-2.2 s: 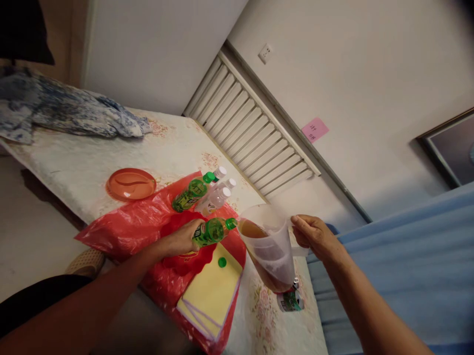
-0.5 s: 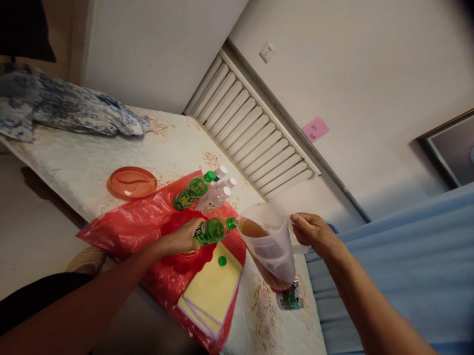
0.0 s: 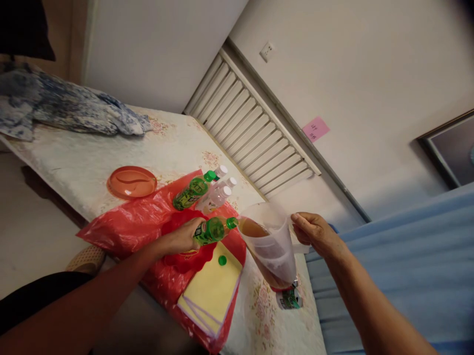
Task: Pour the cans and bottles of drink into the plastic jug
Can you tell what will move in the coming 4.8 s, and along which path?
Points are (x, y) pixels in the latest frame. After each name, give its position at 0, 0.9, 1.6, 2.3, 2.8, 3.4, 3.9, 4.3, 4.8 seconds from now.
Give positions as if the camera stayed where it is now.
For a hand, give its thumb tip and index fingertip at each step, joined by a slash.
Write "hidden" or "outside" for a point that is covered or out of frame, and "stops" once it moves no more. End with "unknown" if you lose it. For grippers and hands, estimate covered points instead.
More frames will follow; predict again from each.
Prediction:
translucent plastic jug: (270, 247) (271, 246) (271, 247) (263, 246) (249, 235) (235, 224) (215, 217) stops
green plastic tea bottle: (213, 231) (212, 231) (212, 231) (211, 230) (211, 221) (200, 204) (187, 191) (185, 190) (182, 190)
left hand: (198, 245)/(208, 230) (199, 244)/(208, 230) (199, 245)/(208, 231) (197, 244)/(208, 228) (200, 238)/(208, 221) (201, 223)/(199, 202) (189, 210)/(182, 192) (188, 209)/(179, 190) (188, 210)/(178, 194)

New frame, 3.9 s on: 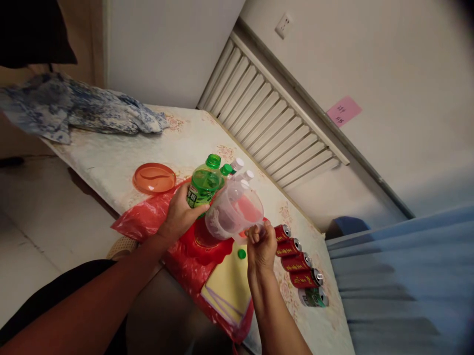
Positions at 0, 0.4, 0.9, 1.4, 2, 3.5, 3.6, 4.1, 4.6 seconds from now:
green plastic tea bottle: (204, 184) (202, 183) (200, 184) (192, 214) (249, 294) (263, 324) (263, 325) (266, 327) (266, 330)
green bottle cap: (241, 253) (241, 253) (243, 254) (259, 277) (301, 315) outside outside (334, 351) (332, 349)
left hand: (207, 204)/(200, 186) (206, 203)/(197, 184) (206, 204)/(196, 187) (203, 233)/(190, 214) (251, 328)/(243, 284) (256, 348)/(256, 313) (259, 349)/(256, 314) outside/(259, 316) outside/(258, 317)
right hand: (266, 221)/(263, 239) (272, 231)/(257, 232) (242, 258)/(244, 252) (254, 275)/(255, 275) (293, 315)/(291, 299) (327, 349)/(322, 336) (326, 349)/(320, 334) (321, 342)/(315, 328) (315, 342)/(319, 343)

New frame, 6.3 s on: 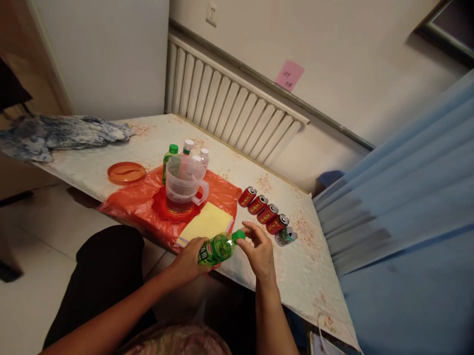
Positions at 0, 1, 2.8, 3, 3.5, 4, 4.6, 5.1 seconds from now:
green plastic tea bottle: (217, 249) (228, 235) (251, 206) (250, 207) (250, 205) stops
green bottle cap: (240, 235) (246, 219) (264, 194) (263, 194) (262, 192) (261, 189) stops
left hand: (216, 263)/(213, 245) (217, 252)/(218, 234) (210, 227)/(211, 227) stops
right hand: (237, 238)/(241, 223) (221, 253)/(228, 236) (248, 211)/(254, 205) (246, 218)/(254, 215) (244, 218)/(249, 214) stops

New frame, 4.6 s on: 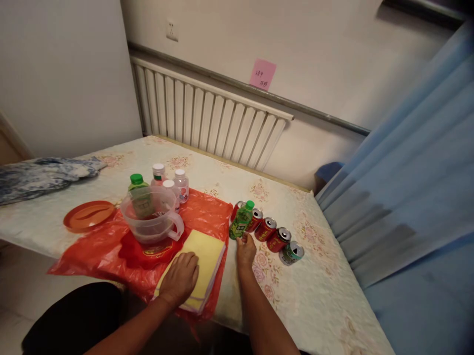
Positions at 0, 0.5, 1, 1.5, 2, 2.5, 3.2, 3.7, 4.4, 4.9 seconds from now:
right hand: (240, 237)/(242, 233) (241, 237)/(241, 235) (238, 238)/(242, 236) (238, 237)/(241, 236) (238, 237)/(241, 236) (237, 237)/(241, 236) (238, 237)/(241, 236) (236, 238)/(240, 237) (236, 241)/(240, 240) (186, 202)/(186, 186)

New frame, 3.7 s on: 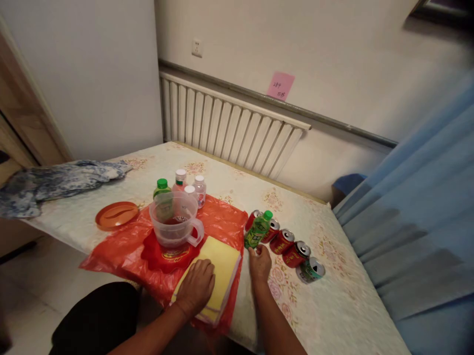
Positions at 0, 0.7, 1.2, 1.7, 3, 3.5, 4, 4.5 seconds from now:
clear bottle with yellow-and-white label: (189, 201) (189, 201) (189, 201) hidden (224, 260) (212, 275) (205, 277) (195, 273)
white bottle cap: (190, 189) (190, 189) (190, 189) hidden (226, 246) (221, 249) (209, 259) (209, 259)
left hand: (211, 274)/(213, 274) (212, 268)/(216, 269) (215, 274)/(217, 274) (213, 272)/(215, 274) (217, 279)/(219, 250) (200, 301)/(213, 264) (193, 305)/(208, 265) (182, 306)/(201, 268)
right hand: (252, 248)/(256, 247) (252, 251)/(256, 250) (207, 208)/(207, 192) (188, 202)/(184, 194) (212, 249)/(216, 240) (216, 246)/(221, 244) (211, 247)/(216, 244) (194, 232)/(192, 234)

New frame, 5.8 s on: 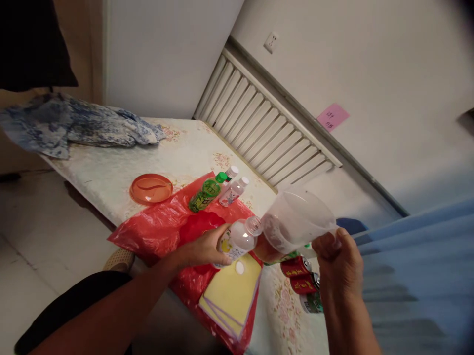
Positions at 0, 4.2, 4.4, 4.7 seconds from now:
translucent plastic jug: (292, 226) (293, 251) (286, 252) (280, 246)
clear bottle with yellow-and-white label: (238, 240) (231, 233) stops
left hand: (230, 264)/(240, 228) (229, 243)/(230, 228) (224, 245)/(229, 228) (221, 246)/(229, 227)
right hand: (336, 228)/(340, 250) (309, 221)/(324, 237) (309, 224)/(320, 241) unknown

